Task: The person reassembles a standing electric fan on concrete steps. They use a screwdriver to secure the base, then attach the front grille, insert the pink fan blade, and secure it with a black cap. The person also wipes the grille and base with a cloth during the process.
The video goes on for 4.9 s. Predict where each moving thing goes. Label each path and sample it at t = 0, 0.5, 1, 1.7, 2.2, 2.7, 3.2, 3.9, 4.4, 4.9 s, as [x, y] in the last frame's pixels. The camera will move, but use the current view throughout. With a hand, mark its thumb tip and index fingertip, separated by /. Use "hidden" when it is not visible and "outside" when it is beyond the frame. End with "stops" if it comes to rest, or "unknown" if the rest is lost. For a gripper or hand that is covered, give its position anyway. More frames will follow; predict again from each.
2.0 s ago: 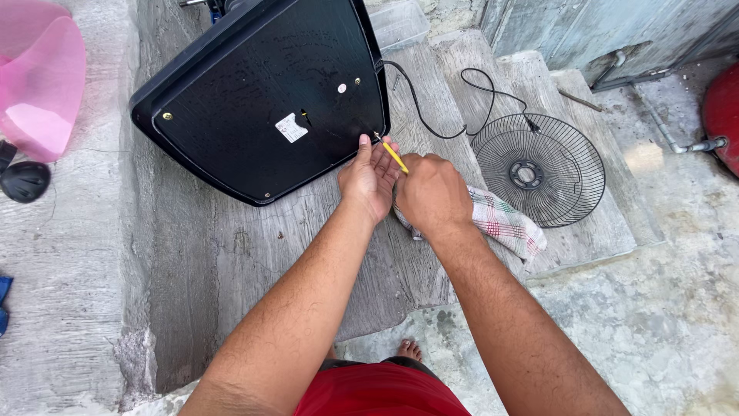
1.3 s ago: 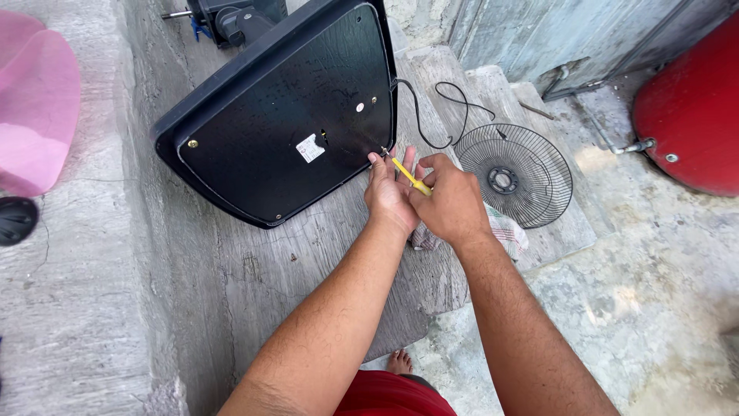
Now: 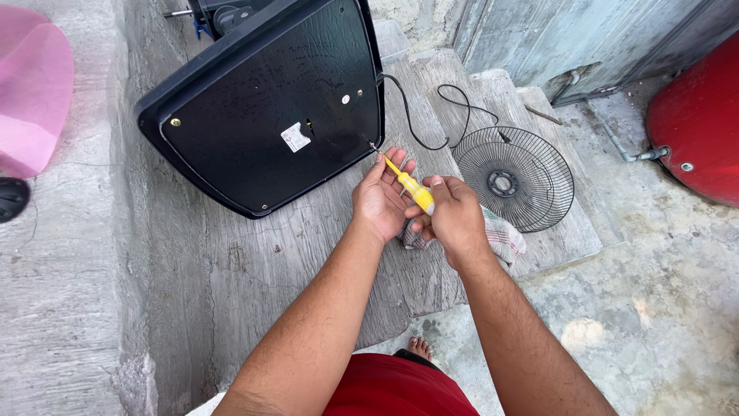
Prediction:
yellow screwdriver: [409, 184] [403, 185] [402, 184] [401, 183] [404, 179] [402, 181] [397, 178] [393, 187] [375, 204] [401, 206]
left hand: [380, 156]/[394, 152] [376, 156]/[388, 152] [375, 153]/[386, 153] [375, 156]/[382, 154] [379, 157]/[393, 152] [355, 161]/[375, 154] [357, 162]/[368, 159] [366, 157]/[386, 156] [275, 246]/[267, 246] [299, 232]/[300, 230]
right hand: [432, 180]/[421, 185] [427, 182]/[417, 188] [405, 193]/[427, 181] [424, 180]/[409, 188] [408, 193]/[409, 188] [405, 192]/[406, 188] [401, 189]/[401, 182] [401, 197]/[393, 184] [382, 217]/[374, 207] [408, 220]/[399, 207]

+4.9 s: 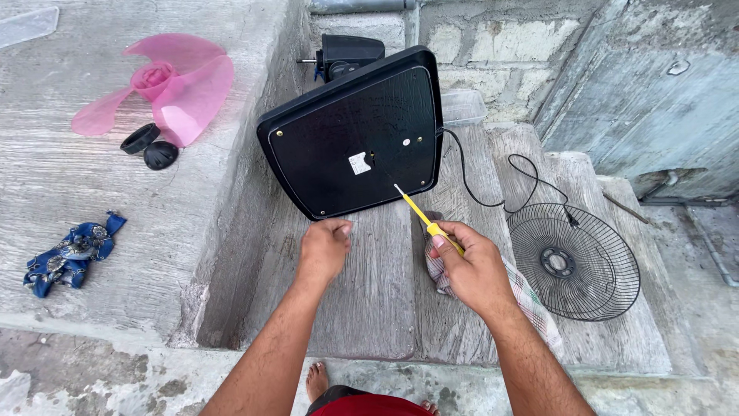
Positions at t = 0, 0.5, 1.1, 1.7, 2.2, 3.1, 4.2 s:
yellow screwdriver: [433, 228] [422, 230] [423, 216] [434, 133] [429, 122] [436, 109] [434, 112]
small metal screw: hidden [381, 180] [398, 165] [417, 88] [416, 83] [409, 79] [409, 79]
left hand: [346, 230]/[348, 230] [373, 176]/[382, 171] [391, 161]/[401, 158] [414, 92]/[426, 87] [414, 92]/[426, 86] [399, 111]/[367, 86] [398, 112]/[366, 86]
right hand: [435, 240]/[432, 229] [423, 244]/[424, 227] [425, 229]/[427, 218] [432, 146]/[444, 131] [427, 135]/[438, 120] [441, 115]/[456, 104] [435, 137]/[466, 132]

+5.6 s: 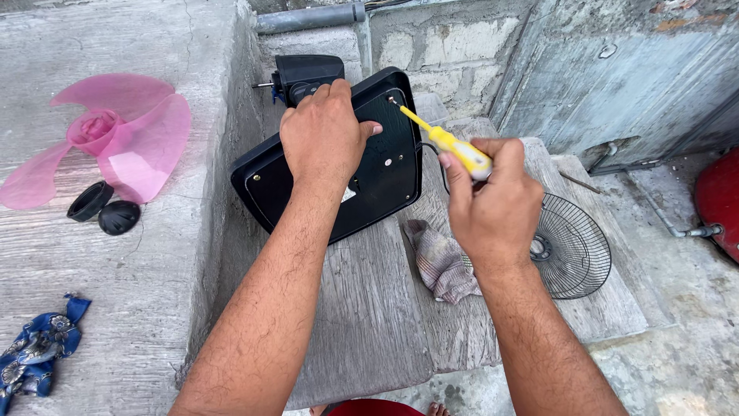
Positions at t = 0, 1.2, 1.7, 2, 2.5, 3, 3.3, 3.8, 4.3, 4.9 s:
yellow screwdriver: [440, 136] [439, 143] [430, 144] [432, 147] [423, 134] [434, 141] [468, 74] [321, 22] [330, 49] [407, 57]
black electric fan body: [328, 153] [329, 155] [327, 153] [328, 155] [329, 154] [329, 154] [333, 160] [316, 161] [362, 167] [356, 158]
left hand: [379, 135]/[341, 110] [381, 135]/[343, 113] [380, 137]/[342, 111] [381, 138]/[344, 114] [381, 139]/[341, 115] [380, 136]/[344, 109] [373, 140]/[349, 109] [353, 120]/[344, 108] [321, 89]/[317, 104] [360, 99]/[357, 111]
right hand: [446, 150]/[479, 145] [459, 143]/[476, 155] [428, 166]/[458, 158] [421, 170]/[461, 147] [436, 147]/[438, 159] [448, 144]/[450, 180] [425, 84]/[452, 111] [318, 56]/[335, 59] [333, 79]/[350, 83] [402, 74]/[422, 76]

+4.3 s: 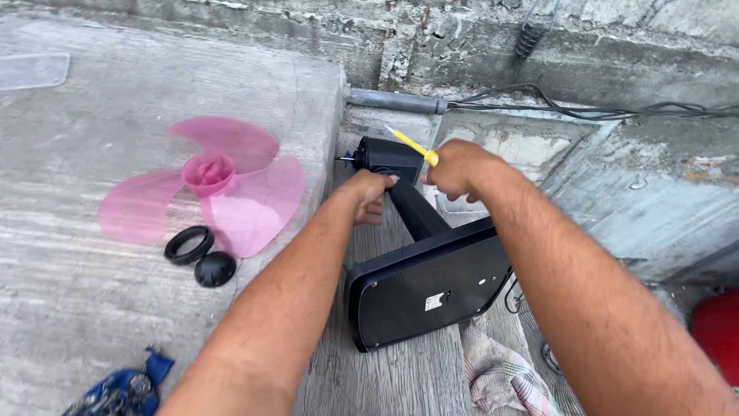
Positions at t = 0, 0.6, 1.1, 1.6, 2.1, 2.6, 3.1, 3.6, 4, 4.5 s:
yellow screwdriver: [427, 155] [515, 183] [614, 254] [541, 272] [499, 273] [469, 252] [455, 193] [442, 230] [451, 282] [306, 370]
black electric fan body: [425, 260] [427, 257] [461, 241] [423, 265] [401, 274] [386, 271] [393, 271] [392, 265] stops
left hand: [397, 179]/[384, 188] [426, 192]/[417, 200] [463, 141]/[427, 123] [446, 185]/[415, 152] [437, 223]/[423, 188] [433, 228]/[413, 189] [427, 231]/[412, 201] [430, 228]/[412, 194] [413, 250]/[374, 208] [281, 282]/[279, 253]
right hand: [425, 182]/[436, 185] [507, 199]/[521, 202] [576, 245]/[580, 245] [504, 268]/[503, 262] [466, 271]/[466, 265] [444, 253]/[442, 253] [427, 205]/[429, 199] [414, 231]/[413, 234] [413, 274]/[409, 274] [308, 365]/[316, 301]

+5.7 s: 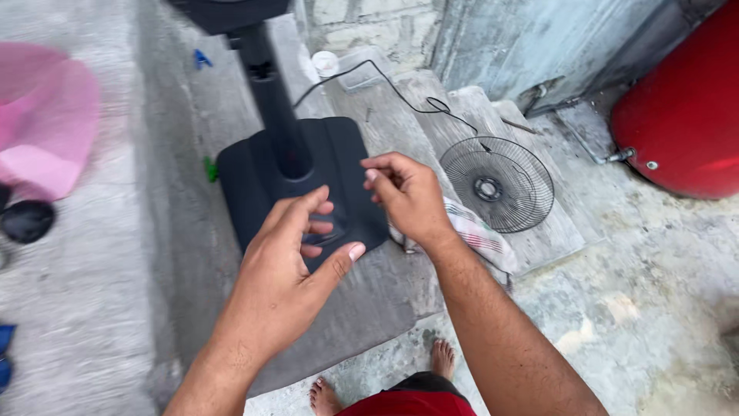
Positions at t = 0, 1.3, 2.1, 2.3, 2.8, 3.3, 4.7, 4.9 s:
round black wire fan grille: [495, 185] [554, 168] [472, 216] [517, 206] [611, 237] [592, 217] [606, 253] [557, 295]
white plaid cloth: [476, 235] [476, 235] [534, 216] [645, 178] [653, 201] [647, 213] [612, 341] [591, 308]
left hand: [357, 251]/[324, 188] [496, 228]/[481, 208] [427, 311]/[400, 277] [467, 282]/[437, 247] [519, 295]/[503, 255] [501, 298]/[477, 253] [490, 360]/[467, 306] [474, 385]/[434, 336]
right hand: [372, 175]/[364, 167] [589, 235]/[579, 229] [545, 184]/[532, 176] [610, 167]/[603, 138] [533, 244]/[526, 209] [543, 213]/[551, 174] [513, 360]/[499, 325] [505, 215]/[516, 198]

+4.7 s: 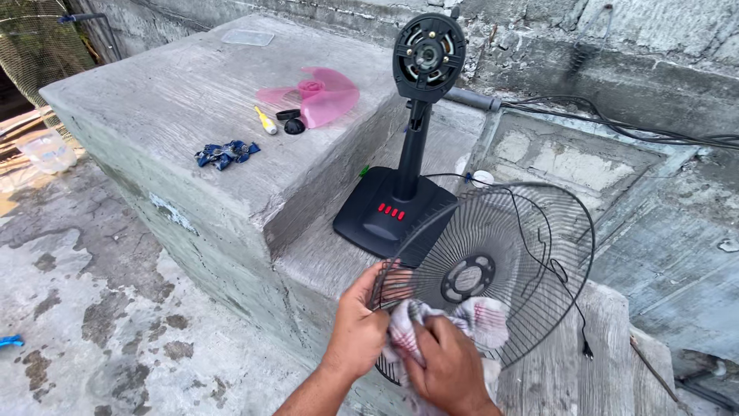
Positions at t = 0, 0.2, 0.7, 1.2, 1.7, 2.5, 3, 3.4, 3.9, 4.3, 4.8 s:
round black wire fan grille: [483, 280] [447, 290] [394, 280] [405, 286] [462, 253] [513, 251] [489, 216] [510, 244] [555, 265] [579, 258] [541, 241]
white plaid cloth: [448, 329] [454, 315] [360, 323] [325, 300] [474, 270] [479, 238] [459, 230] [504, 222] [616, 308] [577, 216] [571, 231]
left hand: [385, 314]/[398, 268] [366, 327]/[371, 281] [310, 310]/[320, 265] [320, 314]/[339, 270] [380, 279]/[389, 238] [459, 250]/[465, 229] [444, 219]/[447, 205] [474, 236]/[490, 231] [464, 220]/[459, 238] [496, 236]/[479, 244] [484, 236]/[461, 236]
right hand: [401, 347]/[412, 321] [468, 263]/[487, 268] [399, 310]/[415, 303] [334, 323]/[349, 290] [469, 273]/[492, 258] [466, 269]/[470, 246] [456, 251]/[466, 249] [514, 235]/[519, 231] [698, 309]/[685, 312] [524, 262]/[556, 230] [560, 242]/[578, 239]

